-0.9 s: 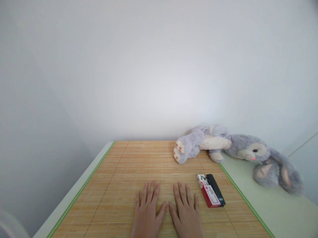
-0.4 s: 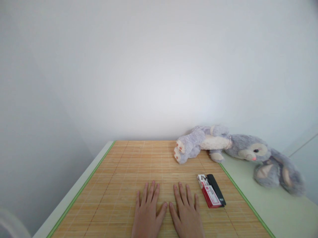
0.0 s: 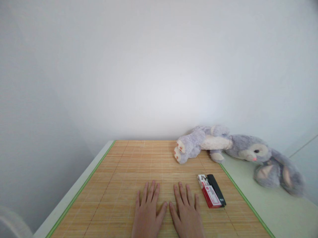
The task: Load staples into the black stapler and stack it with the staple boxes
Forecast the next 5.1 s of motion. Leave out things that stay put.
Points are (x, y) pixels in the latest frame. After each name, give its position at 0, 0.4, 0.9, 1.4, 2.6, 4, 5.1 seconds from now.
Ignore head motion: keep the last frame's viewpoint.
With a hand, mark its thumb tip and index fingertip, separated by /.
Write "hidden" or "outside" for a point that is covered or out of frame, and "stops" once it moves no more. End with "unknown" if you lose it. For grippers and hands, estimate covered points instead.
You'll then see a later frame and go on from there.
black stapler: (217, 190) (217, 190) (217, 190) (217, 190) (185, 197) (184, 199) (175, 209)
red and white staple box with grey picture: (215, 198) (215, 198) (215, 198) (215, 198) (178, 204) (159, 212) (161, 228)
small white box with black picture: (204, 178) (204, 178) (204, 178) (204, 178) (178, 187) (162, 191) (162, 191)
red and white staple box: (201, 182) (201, 182) (201, 182) (201, 182) (174, 191) (144, 184) (144, 184)
red and white staple box: (208, 198) (208, 198) (208, 198) (208, 198) hidden (141, 209) (132, 208)
right hand: (172, 204)/(175, 186) (172, 203)/(175, 186) (172, 204)/(175, 186) (172, 204)/(175, 186) (186, 194)/(185, 183) (183, 198)/(187, 187) (174, 213)/(170, 205)

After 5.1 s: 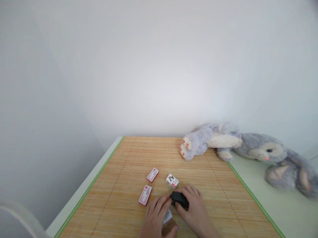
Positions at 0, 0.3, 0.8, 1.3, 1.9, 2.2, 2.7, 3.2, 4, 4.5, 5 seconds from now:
black stapler: (181, 200) (174, 193) (185, 192) stops
red and white staple box with grey picture: (167, 216) (165, 216) (161, 215) (176, 212) (180, 211) (173, 211) (173, 211) (171, 212) (168, 211) (179, 211) (174, 211)
strip of silver staples: hidden hidden (171, 191) (171, 191) (171, 191) (171, 191) (167, 189) (171, 205) (169, 211) (172, 211) hidden
left hand: (170, 228)/(172, 200) (165, 218)/(164, 196) (161, 219)/(163, 196) (174, 223)/(175, 208) (165, 219)/(167, 208) (165, 226)/(166, 203) (167, 226)/(165, 204) (168, 225)/(167, 206) (168, 222)/(167, 210) (169, 222)/(169, 209) (175, 231)/(171, 196)
right hand: (181, 204)/(177, 197) (170, 197)/(169, 188) (207, 193)/(203, 187) (187, 212)/(183, 221) (192, 218)/(185, 207) (180, 202)/(177, 193) (168, 189)/(168, 191) (173, 203)/(171, 205) (174, 213)/(170, 215) (189, 219)/(184, 211) (186, 207)/(181, 192)

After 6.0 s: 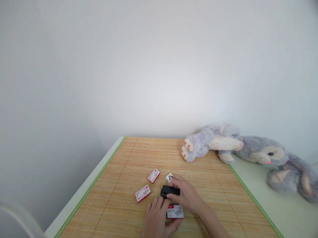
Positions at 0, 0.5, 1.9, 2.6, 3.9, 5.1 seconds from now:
black stapler: (171, 192) (189, 194) (184, 192) (179, 193) (139, 185) (140, 182)
red and white staple box with grey picture: (175, 212) (158, 206) (154, 194) (156, 192) (132, 189) (132, 188)
small white box with black picture: (170, 177) (170, 177) (172, 179) (162, 178) (136, 175) (136, 173)
red and white staple box: (154, 176) (154, 176) (156, 175) (156, 175) (130, 173) (131, 172)
left hand: (179, 221)/(175, 204) (153, 213)/(152, 210) (156, 193)/(155, 176) (156, 194)/(160, 179) (131, 187)/(134, 175) (165, 201)/(167, 185)
right hand: (169, 197)/(171, 192) (187, 194)/(190, 196) (185, 198)/(177, 190) (176, 197)/(169, 185) (138, 204)/(140, 184) (175, 199)/(178, 181)

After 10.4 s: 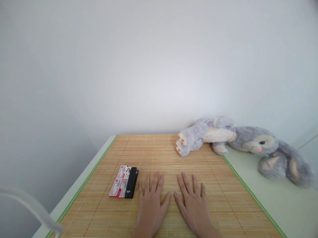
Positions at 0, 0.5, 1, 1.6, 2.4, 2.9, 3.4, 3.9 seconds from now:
black stapler: (131, 182) (131, 182) (133, 181) (147, 180) (160, 184) (167, 191) (178, 192) (185, 200)
red and white staple box with grey picture: (122, 189) (122, 189) (122, 189) (122, 189) (122, 189) (122, 189) (122, 189) (151, 200)
left hand: (167, 194)/(164, 176) (167, 194)/(164, 176) (137, 191)/(132, 178) (150, 198)/(149, 188) (163, 199)/(157, 185) (170, 209)/(165, 191) (161, 209)/(164, 198) (145, 214)/(151, 200)

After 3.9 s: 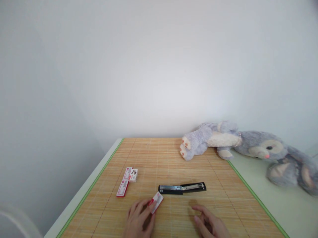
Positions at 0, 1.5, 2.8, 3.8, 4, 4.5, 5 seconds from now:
black stapler: (182, 188) (182, 188) (182, 188) (174, 193) (170, 193) stops
red and white staple box with grey picture: (156, 202) (167, 220) (181, 219) (178, 214) stops
strip of silver staples: hidden (169, 218) (166, 203) (166, 196) stops
left hand: (151, 214)/(156, 201) (168, 229)/(169, 211) (174, 206)/(172, 199) (162, 205)/(165, 195) stops
right hand: (194, 216)/(191, 210) (174, 218)/(172, 222) (190, 232)/(181, 212) (168, 197)/(165, 200) (163, 199)/(160, 200) (165, 198)/(163, 201) (164, 196)/(163, 197)

